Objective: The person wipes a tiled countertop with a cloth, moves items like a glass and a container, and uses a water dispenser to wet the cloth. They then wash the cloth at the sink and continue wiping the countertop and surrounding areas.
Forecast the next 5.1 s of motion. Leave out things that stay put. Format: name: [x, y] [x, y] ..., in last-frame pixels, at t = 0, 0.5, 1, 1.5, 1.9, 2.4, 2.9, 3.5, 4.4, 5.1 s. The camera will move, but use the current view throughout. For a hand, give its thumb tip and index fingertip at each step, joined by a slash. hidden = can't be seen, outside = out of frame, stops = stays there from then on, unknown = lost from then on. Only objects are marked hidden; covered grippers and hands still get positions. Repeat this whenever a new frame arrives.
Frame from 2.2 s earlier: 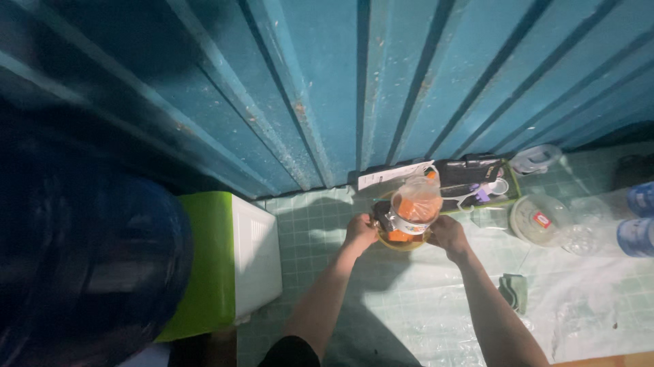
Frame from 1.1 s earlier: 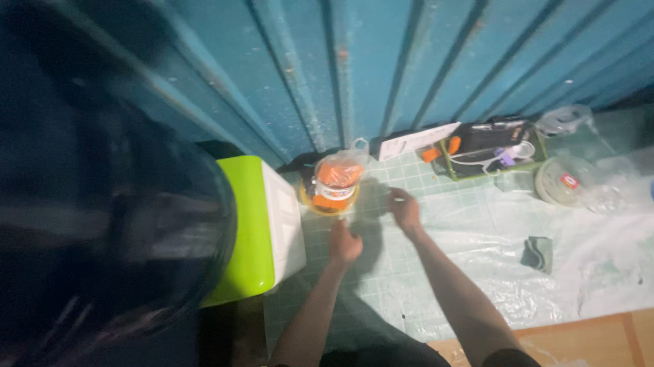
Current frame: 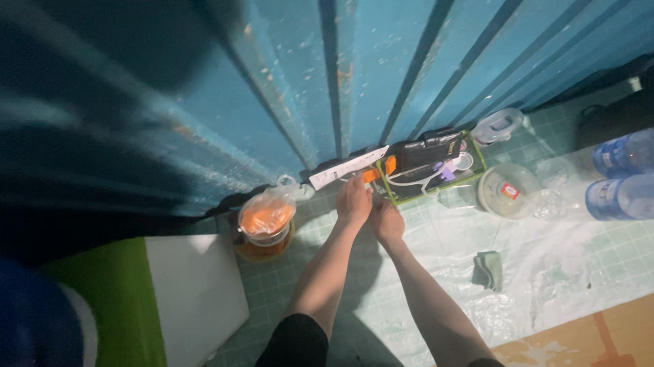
small orange block: [370, 175] [368, 183] [372, 186] [408, 185] stops
green cloth: [489, 270] [489, 270] [489, 270] [489, 270] [493, 261] [379, 221] [392, 218] [375, 204] [476, 276] [492, 283]
left hand: [371, 190]/[361, 173] [367, 192]/[361, 183] [374, 194]/[365, 189] [384, 195]/[372, 184] [389, 220]/[387, 205] [334, 256]/[322, 235] [322, 255]/[318, 227] [314, 249]/[316, 218] [323, 252]/[333, 227] [362, 246]/[366, 228]
right hand: [371, 202]/[377, 206] [368, 213]/[374, 209] [379, 212]/[379, 212] [442, 217]/[443, 205] [481, 268]/[497, 253] [372, 231]/[369, 217] [387, 216]/[394, 208] [368, 214]/[368, 201] [467, 280]/[478, 269] [474, 277]/[485, 266]

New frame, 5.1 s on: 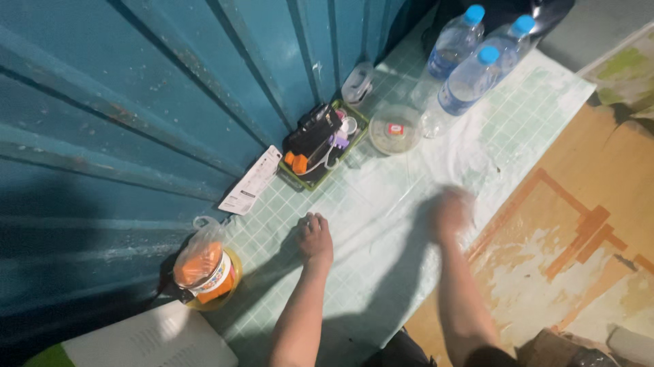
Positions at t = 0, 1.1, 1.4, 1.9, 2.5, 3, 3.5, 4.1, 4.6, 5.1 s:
green cloth: [447, 199] [374, 237] [421, 203] [369, 153] [304, 168] [272, 213] [299, 254] [325, 277] [319, 319] [441, 254]
left hand: [322, 230]/[317, 213] [325, 234]/[312, 212] [335, 248]/[301, 236] [334, 250]/[296, 245] [313, 282]/[275, 282] [314, 296]/[276, 287] [318, 318]/[280, 307] [314, 341]/[272, 324] [320, 352]/[274, 322] [325, 363]/[276, 324]
right hand: [432, 202]/[436, 187] [374, 244]/[366, 228] [417, 214]/[411, 199] [368, 163]/[364, 148] [312, 176]/[302, 167] [283, 222]/[271, 219] [311, 253]/[300, 254] [337, 281]/[325, 269] [334, 318]/[320, 307] [435, 261]/[432, 244]

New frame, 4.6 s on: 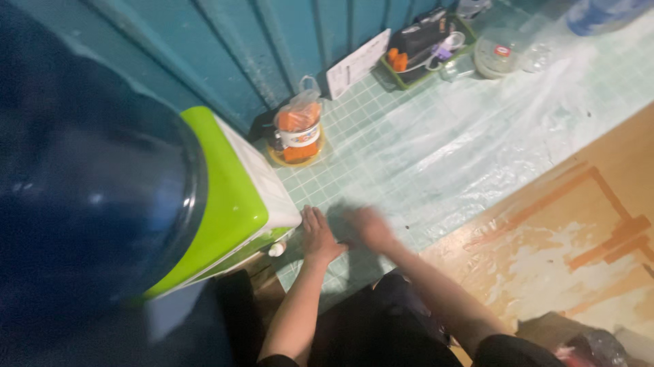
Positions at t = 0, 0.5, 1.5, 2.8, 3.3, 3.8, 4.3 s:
green cloth: [355, 215] [482, 188] [426, 193] [416, 184] [339, 223] [477, 198] [372, 189]
left hand: [348, 244]/[313, 208] [352, 252]/[315, 209] [352, 269]/[312, 228] [322, 252]/[313, 241] [314, 246]/[313, 203] [313, 255]/[312, 208] [340, 222]/[338, 179]
right hand: [364, 225]/[354, 211] [471, 199]/[473, 184] [420, 202]/[422, 192] [408, 190]/[410, 176] [344, 227]/[340, 218] [463, 202]/[465, 189] [374, 201]/[375, 194]

